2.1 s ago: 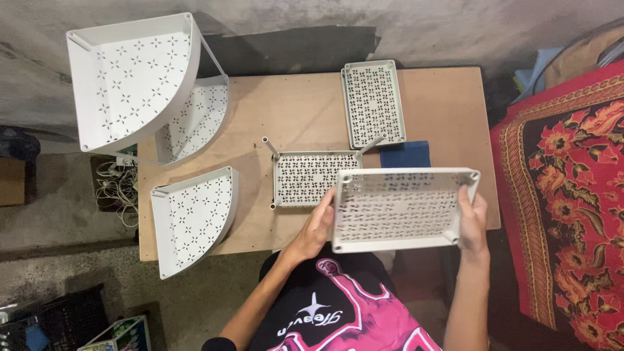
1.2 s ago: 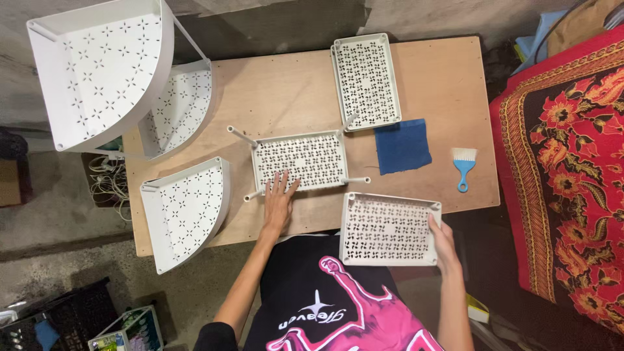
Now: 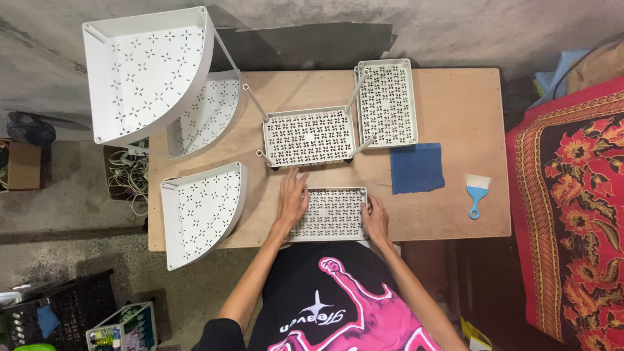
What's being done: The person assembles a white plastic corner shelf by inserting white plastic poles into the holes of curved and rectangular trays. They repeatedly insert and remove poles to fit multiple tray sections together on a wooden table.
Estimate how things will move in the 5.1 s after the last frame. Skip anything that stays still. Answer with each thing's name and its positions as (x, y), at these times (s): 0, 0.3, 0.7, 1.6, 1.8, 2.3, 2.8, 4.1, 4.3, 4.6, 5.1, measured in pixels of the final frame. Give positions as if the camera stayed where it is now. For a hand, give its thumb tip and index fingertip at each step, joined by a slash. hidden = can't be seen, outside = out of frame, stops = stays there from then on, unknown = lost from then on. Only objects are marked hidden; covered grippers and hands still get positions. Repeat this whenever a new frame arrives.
white rectangular base tray with wheels: (308, 137) (306, 136) (307, 142) (315, 156) stops
short white plastic pole: (362, 147) (362, 147) (364, 142) (369, 171) (366, 150) (303, 212) (319, 186) stops
short white plastic pole: (355, 93) (355, 93) (355, 93) (355, 93) (355, 93) (355, 93) (355, 93) (321, 184) (309, 211) (318, 204) hidden
left hand: (305, 188)/(306, 172) (331, 171)/(329, 144) (342, 167)/(336, 140) (345, 183)/(342, 155) (345, 182)/(340, 155) (297, 165)/(302, 162) (301, 169)/(304, 164) (302, 159)/(303, 143) (294, 163)/(303, 151) (301, 166)/(305, 155) (278, 192)/(257, 182)
right hand: (362, 203)/(367, 195) (354, 182)/(364, 171) (355, 155)/(355, 152) (362, 171)/(358, 166) (367, 165)/(363, 149) (326, 216)/(313, 209) (323, 192)/(317, 186) (331, 197)/(326, 187) (323, 216)/(318, 211) (316, 205)/(311, 201) (278, 188)/(277, 172)

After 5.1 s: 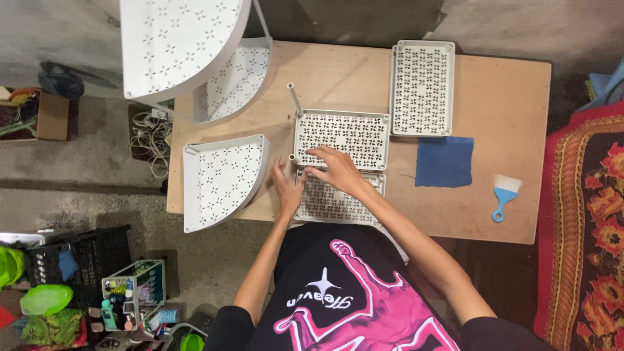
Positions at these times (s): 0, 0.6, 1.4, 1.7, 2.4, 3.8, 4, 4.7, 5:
white rectangular base tray with wheels: (341, 140) (338, 142) (340, 143) (339, 143) (340, 140) (353, 132) stops
short white plastic pole: (294, 159) (294, 160) (323, 198) (337, 184) stops
short white plastic pole: (295, 99) (295, 99) (295, 99) (295, 99) (294, 91) (342, 185) stops
left hand: (304, 173)/(284, 160) (299, 169)/(290, 146) (298, 160)/(293, 144) (297, 160)/(292, 144) (325, 149)/(290, 115) (305, 158)/(287, 143) (309, 184)/(294, 171) (305, 190)/(303, 182) (306, 196)/(306, 187)
right hand: (307, 170)/(308, 153) (291, 168)/(290, 162) (337, 205)/(335, 199) (347, 180)/(335, 169) (287, 98)/(288, 95) (393, 186)/(393, 175) (436, 208)/(441, 196) (484, 203)/(491, 200) (389, 198)/(393, 189)

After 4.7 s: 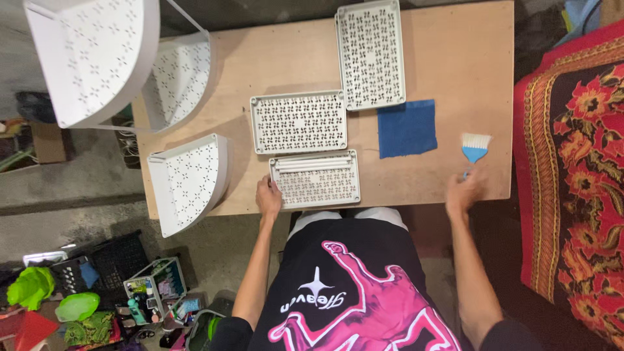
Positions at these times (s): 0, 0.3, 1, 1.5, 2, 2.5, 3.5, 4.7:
white rectangular perforated tray: (315, 180) (318, 181) (300, 122) (297, 129) (308, 92) (309, 62) (247, 66) (311, 64)
left hand: (274, 184)/(271, 176) (275, 189)/(273, 180) (258, 136)/(252, 121) (276, 148)/(258, 150) (269, 88)/(258, 76) (244, 126)/(233, 116) (191, 124)/(165, 119) (277, 119)/(276, 120)
right hand: (454, 171)/(462, 167) (357, 180)/(362, 169) (344, 119)/(345, 110) (339, 137)/(349, 120) (305, 134)/(302, 130) (298, 107)/(298, 101) (254, 87)/(278, 82) (321, 58)/(331, 56)

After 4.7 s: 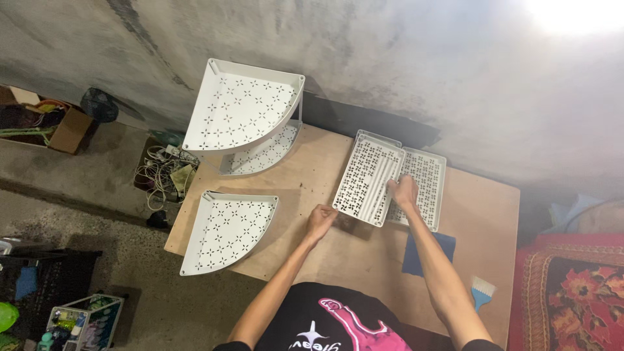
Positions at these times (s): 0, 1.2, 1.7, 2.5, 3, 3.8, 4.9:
white quarter-circle corner tray: (242, 107) (240, 117) (261, 115) (394, 238) (387, 256) (386, 257) (387, 262)
white quarter-circle corner tray: (261, 153) (257, 164) (270, 168) hidden hidden (341, 236) (347, 243)
left hand: (337, 210)/(332, 210) (189, 159)/(192, 161) (194, 172)/(200, 167) (325, 270)/(320, 242) (337, 276)/(340, 255) (338, 305)/(328, 259) (325, 265)/(322, 278)
right hand: (389, 181)/(395, 183) (266, 132)/(271, 137) (293, 149)/(303, 144) (444, 297)/(437, 275) (427, 305)/(425, 285) (406, 285)/(419, 298) (320, 297)/(318, 292)

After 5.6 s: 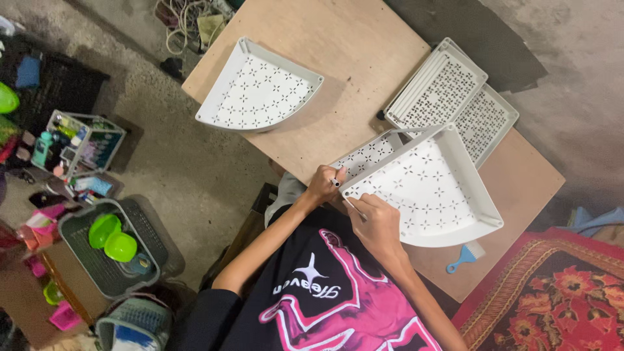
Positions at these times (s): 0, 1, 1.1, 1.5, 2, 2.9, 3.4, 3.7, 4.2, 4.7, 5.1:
white quarter-circle corner tray: (427, 190) (399, 186) (459, 215) (407, 190) (405, 183) (412, 189) (411, 190) (410, 191) (422, 192) (425, 180) (417, 171)
white quarter-circle corner tray: (369, 156) (379, 188) (380, 190) (383, 200) (375, 196) hidden hidden hidden hidden (360, 149) (360, 149)
long white plastic pole: hidden hidden hidden (438, 202) (429, 191) (430, 189) (436, 192) (441, 198) hidden hidden hidden
long white plastic pole: (414, 130) hidden hidden hidden hidden hidden hidden hidden hidden hidden (411, 110)
left hand: (346, 170)/(335, 183) (510, 230)/(524, 224) (529, 243)/(544, 238) (493, 229)/(486, 217) (488, 225)/(480, 210) (513, 229)/(489, 214) (512, 230)/(487, 214) (509, 231)/(491, 216) (521, 231)/(509, 210) (424, 87)/(429, 89) (426, 100)/(412, 117)
right hand: (348, 205)/(347, 201) (471, 229)/(487, 219) (460, 220)/(479, 212) (430, 186)/(434, 186) (422, 181)/(425, 184) (417, 180)/(420, 188) (425, 182)/(426, 193) (431, 187)/(437, 191) (464, 224)/(472, 208) (507, 157)/(504, 146) (423, 98)/(436, 100)

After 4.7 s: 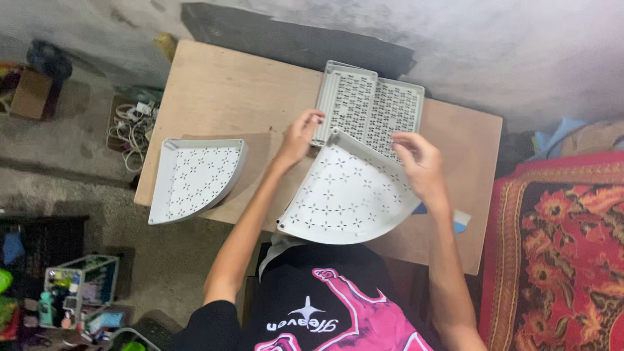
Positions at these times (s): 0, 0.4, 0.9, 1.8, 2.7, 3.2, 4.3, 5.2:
white quarter-circle corner tray: (346, 192) (343, 186) (342, 185) (337, 191) (485, 137) (471, 209) (404, 211) (412, 206)
white quarter-circle corner tray: (286, 241) (286, 241) (286, 241) (286, 241) (286, 241) (343, 188) (313, 191) (305, 191)
long white plastic pole: hidden hidden hidden hidden (397, 176) (397, 176) (397, 176) (382, 168)
long white plastic pole: hidden (324, 132) (322, 132) (318, 134) (331, 137) (297, 138) stops
left hand: (315, 118)/(323, 117) (341, 122)/(338, 140) (343, 127)/(339, 143) (339, 133)/(337, 149) (329, 128)/(331, 125) (304, 191)/(306, 180) (264, 217)/(263, 227) (354, 197)/(357, 167)
right hand: (397, 146)/(394, 137) (316, 127)/(336, 122) (325, 131)/(339, 134) (327, 133)/(340, 137) (603, 93)/(562, 114) (543, 229)/(516, 220) (437, 235)/(451, 244) (367, 176)/(368, 172)

